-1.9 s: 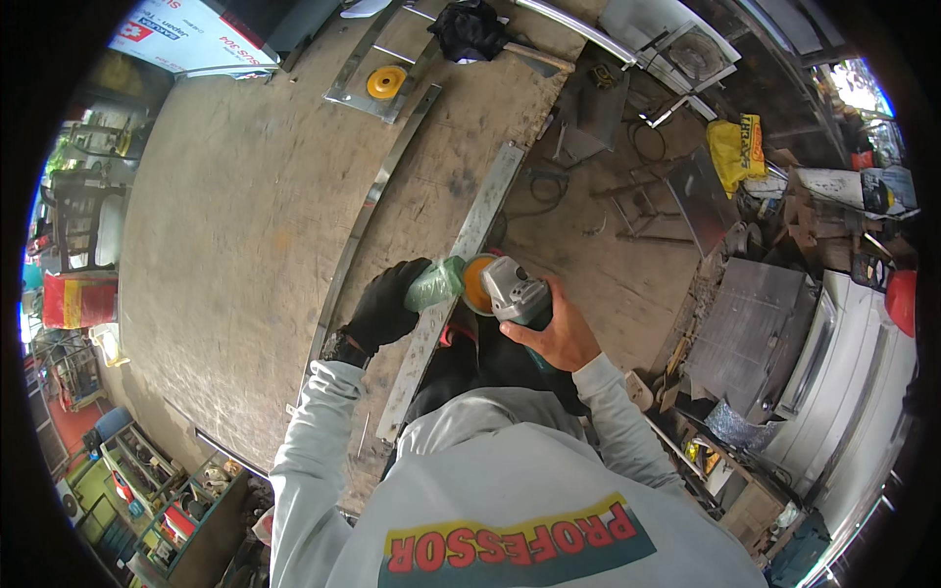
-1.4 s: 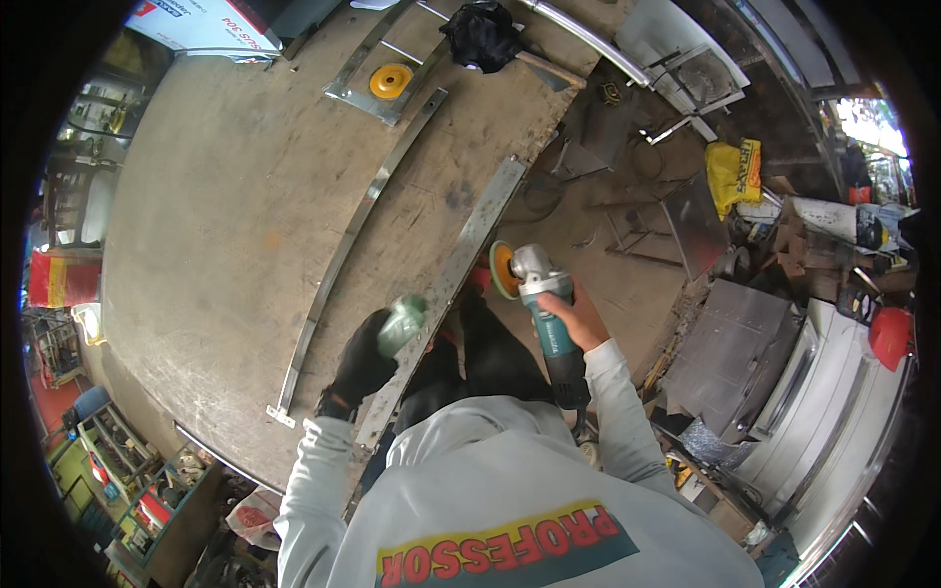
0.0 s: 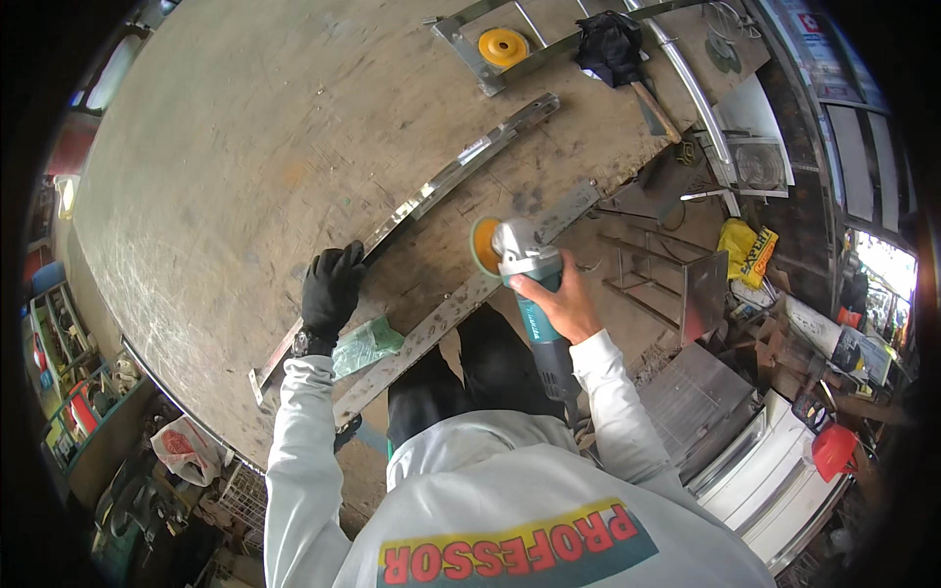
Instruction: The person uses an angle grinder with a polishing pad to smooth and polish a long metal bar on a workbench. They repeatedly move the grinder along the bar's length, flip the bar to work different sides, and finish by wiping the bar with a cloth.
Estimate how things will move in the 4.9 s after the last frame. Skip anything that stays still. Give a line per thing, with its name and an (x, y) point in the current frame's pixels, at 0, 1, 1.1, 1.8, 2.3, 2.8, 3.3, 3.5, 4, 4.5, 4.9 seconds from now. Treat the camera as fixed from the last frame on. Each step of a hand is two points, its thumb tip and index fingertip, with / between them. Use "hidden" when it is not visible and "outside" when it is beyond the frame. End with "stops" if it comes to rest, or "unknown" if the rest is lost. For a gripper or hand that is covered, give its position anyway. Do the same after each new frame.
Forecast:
teal angle grinder with yellow polishing pad: (535, 284) (542, 156) (574, 132) (527, 165) (415, 267) (521, 150) (512, 157) (436, 230) (578, 111) (557, 125) (547, 154)
long shiny metal bar with end bracket: (391, 226) (399, 208) (401, 204) (417, 204) (412, 208) (391, 226) (389, 223) (387, 227) (414, 206) (406, 205) (406, 209)
right hand: (514, 281)/(539, 252) (516, 168)/(550, 140) (545, 124)/(582, 114) (499, 182)/(541, 141) (416, 294)/(439, 221) (492, 179)/(539, 127) (483, 187)/(534, 130) (435, 259)/(466, 183) (551, 131)/(595, 92) (530, 148)/(575, 113) (526, 171)/(556, 136)

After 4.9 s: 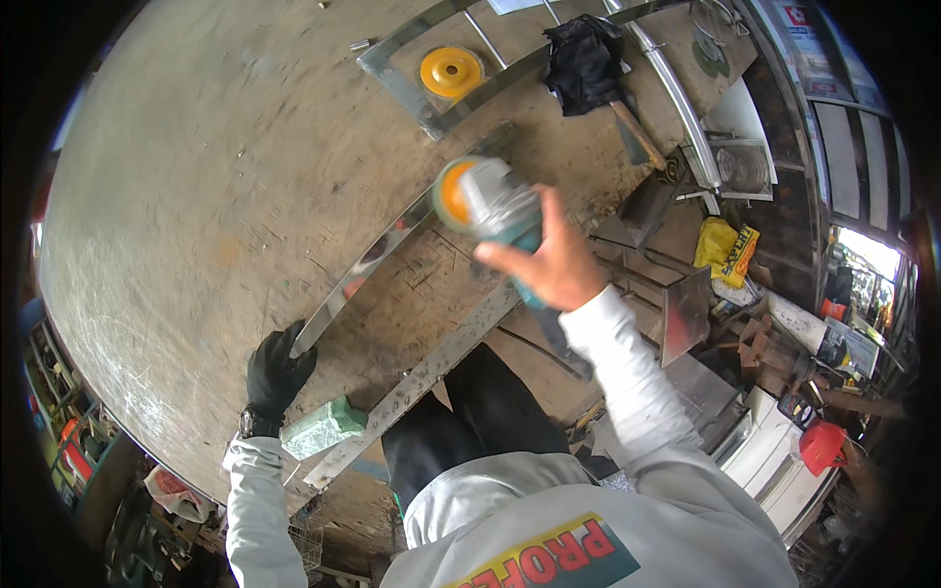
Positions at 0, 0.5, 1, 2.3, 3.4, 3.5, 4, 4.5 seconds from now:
teal angle grinder with yellow polishing pad: (509, 220) (393, 332) (440, 362) (303, 413) (259, 464) (256, 464) (311, 397) (291, 453)
long shiny metal bar with end bracket: (357, 275) (322, 320) (333, 355) (298, 340) (311, 331) (312, 330) (311, 340) (327, 322)
left hand: (310, 352)/(302, 321) (316, 347)/(306, 315) (272, 472)/(229, 450) (222, 438)/(225, 424) (230, 440)/(225, 427) (231, 440)/(225, 426) (228, 442)/(228, 427) (228, 449)/(229, 429)
right hand: (483, 251)/(521, 191) (381, 365)/(411, 287) (418, 384)/(452, 319) (297, 433)/(299, 374) (276, 486)/(241, 435) (272, 485)/(236, 435) (305, 421)/(310, 360) (295, 476)/(301, 412)

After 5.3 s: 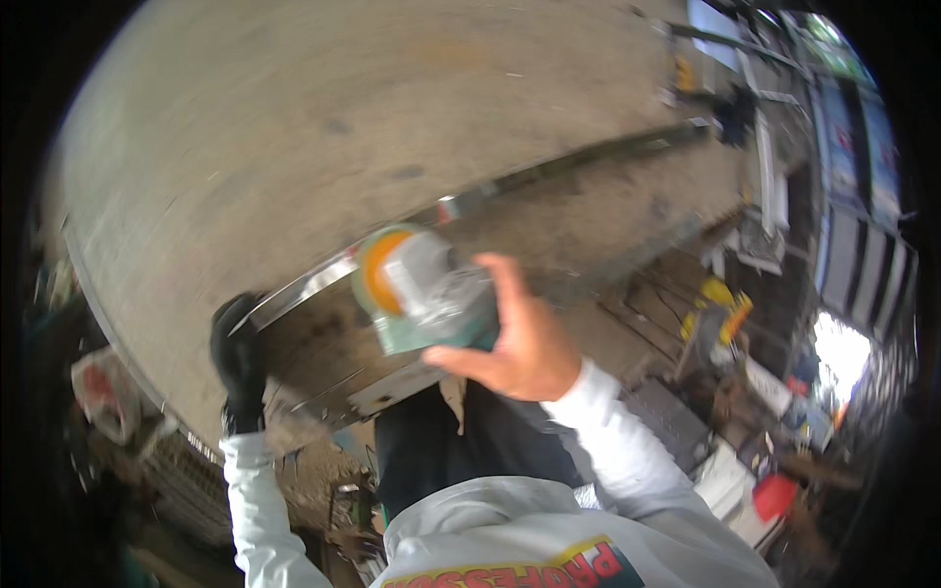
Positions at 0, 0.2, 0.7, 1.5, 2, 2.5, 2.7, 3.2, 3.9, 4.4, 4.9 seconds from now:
teal angle grinder with yellow polishing pad: (444, 306) (505, 292) (391, 318) (320, 364) (463, 277) (359, 334) (352, 330) (569, 250) (450, 262) (690, 227) (660, 206)
long shiny metal bar with end bracket: (459, 203) (372, 256) (314, 289) (317, 295) (313, 285) (457, 205) (472, 196) (459, 201) (487, 185) (504, 190) (523, 179)
left hand: (246, 318)/(250, 298) (263, 308)/(258, 288) (256, 306)/(257, 294) (253, 314)/(263, 303) (258, 303)/(252, 297) (251, 307)/(247, 293) (243, 306)/(240, 291) (249, 303)/(244, 291) (238, 300)/(238, 293) (231, 312)/(241, 316) (336, 312)/(321, 267)
right hand: (446, 350)/(492, 253) (484, 332)/(517, 234) (398, 367)/(381, 261) (343, 402)/(292, 314) (446, 324)/(482, 223) (369, 371)/(398, 268) (363, 377)/(386, 270) (534, 276)/(591, 213) (438, 311)/(490, 225) (673, 232)/(696, 206) (637, 214)/(669, 188)

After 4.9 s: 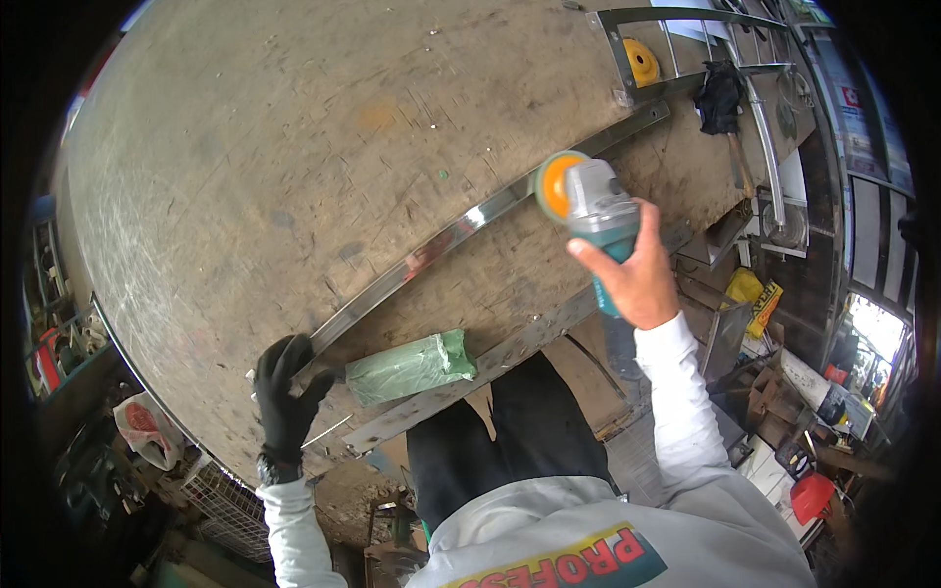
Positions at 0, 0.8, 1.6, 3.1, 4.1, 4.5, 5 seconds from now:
teal angle grinder with yellow polishing pad: (604, 229) (611, 213) (673, 171) (665, 448) (691, 372) (659, 368) (647, 368)
long shiny metal bar with end bracket: (456, 231) (471, 226) (460, 225) (414, 251) stops
green polishing compound block: (409, 367) (409, 367) (409, 367) (480, 369) (623, 330) (585, 356) (355, 402)
left hand: (316, 374)/(295, 341) (313, 357)/(304, 336) (305, 365)/(292, 351) (460, 388)/(466, 329) (599, 344)/(626, 305) (562, 368)/(589, 333) (344, 420)/(353, 373)
right hand: (572, 248)/(619, 204) (573, 241)/(624, 193) (652, 180)/(666, 161) (659, 455)/(677, 418) (686, 390)/(693, 356) (651, 386)/(668, 347) (667, 349)/(627, 346)

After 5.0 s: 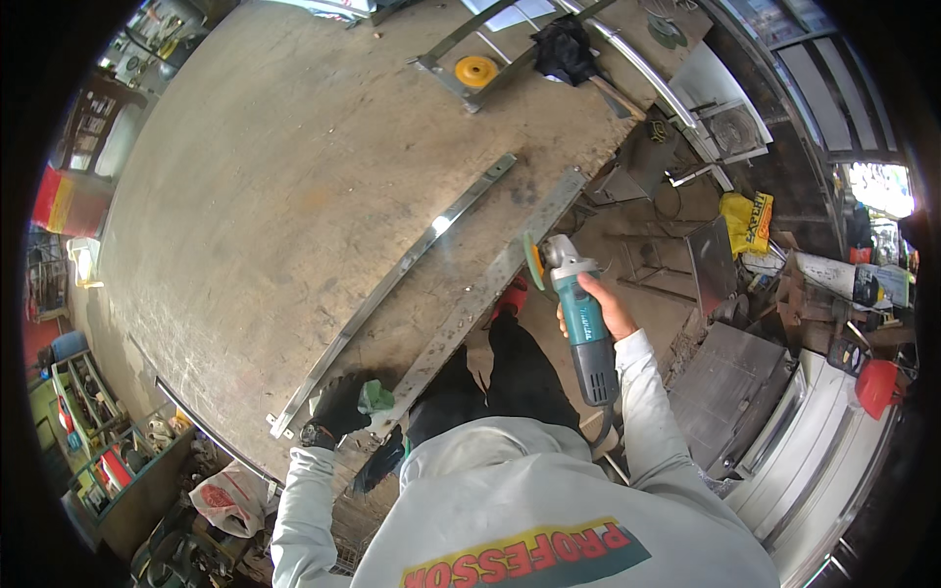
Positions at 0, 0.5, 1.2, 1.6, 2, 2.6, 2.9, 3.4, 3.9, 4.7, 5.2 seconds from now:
teal angle grinder with yellow polishing pad: (578, 297) (446, 288) (491, 239) (520, 208) (495, 227) (517, 200) (509, 201) (419, 312) (511, 220) (431, 281) (379, 331)
long shiny metal bar with end bracket: (384, 287) (391, 289) (415, 286) (420, 279) (406, 292) (419, 283) (413, 288) (423, 278) (402, 293) (394, 300) (413, 274)
left hand: (369, 417)/(367, 379) (395, 313)/(354, 275) (382, 318)/(349, 283) (383, 314)/(348, 280) (380, 319)/(345, 286) (381, 319)/(341, 288) (377, 319)/(341, 290) (379, 309)/(344, 278) (370, 332)/(356, 312) (365, 337)/(353, 319) (363, 335)/(345, 326)
right hand: (582, 273)/(558, 286) (434, 315)/(470, 269) (486, 256)/(515, 219) (503, 231)/(536, 195) (491, 252)/(512, 205) (500, 234)/(535, 181) (500, 230)/(531, 176) (420, 343)/(440, 280) (483, 243)/(525, 195) (426, 305)/(447, 241) (387, 357)/(400, 288)

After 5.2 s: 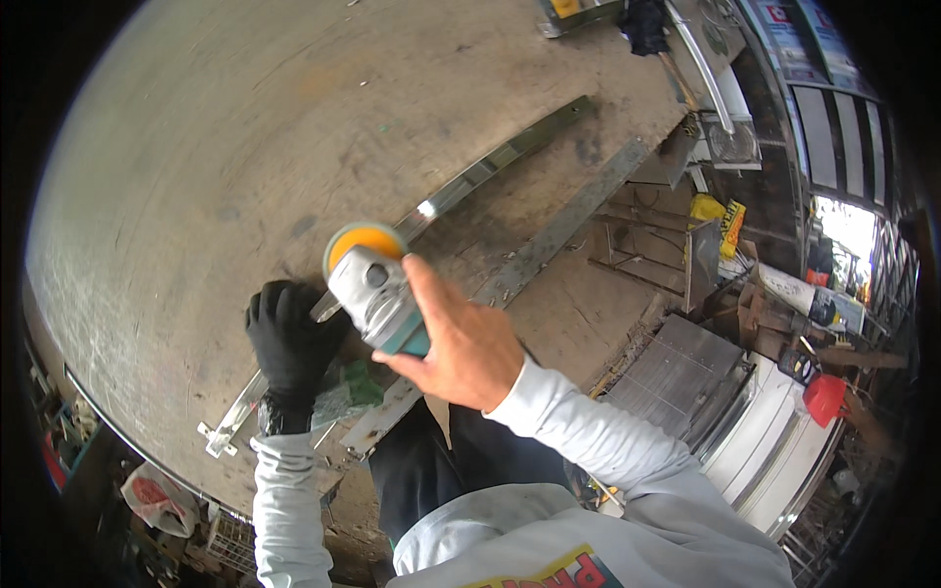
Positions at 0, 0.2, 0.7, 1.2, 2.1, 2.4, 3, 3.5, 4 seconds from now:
teal angle grinder with yellow polishing pad: (385, 309) (475, 250) (604, 148) (509, 225) (300, 342) (321, 353) (248, 447) (241, 444) (235, 445)
long shiny metal bar with end bracket: (412, 225) (378, 256) (397, 256) (354, 278) (354, 278) (354, 278) (390, 241) (400, 230) (455, 204)
green polishing compound block: (348, 390) (348, 390) (348, 390) (348, 390) (360, 368) (356, 440) stops
left hand: (338, 307)/(314, 292) (338, 310)/(312, 296) (341, 318)/(312, 310) (249, 437)/(197, 416) (341, 405)/(317, 371) (315, 483)/(287, 462) (239, 430)/(201, 411) stops
right hand: (393, 349)/(428, 244) (456, 295)/(508, 201) (575, 167)/(616, 119) (488, 250)/(522, 177) (294, 378)/(284, 278) (329, 392)/(309, 305) (277, 472)/(218, 417) (273, 471)/(211, 415) (270, 466)/(199, 419)

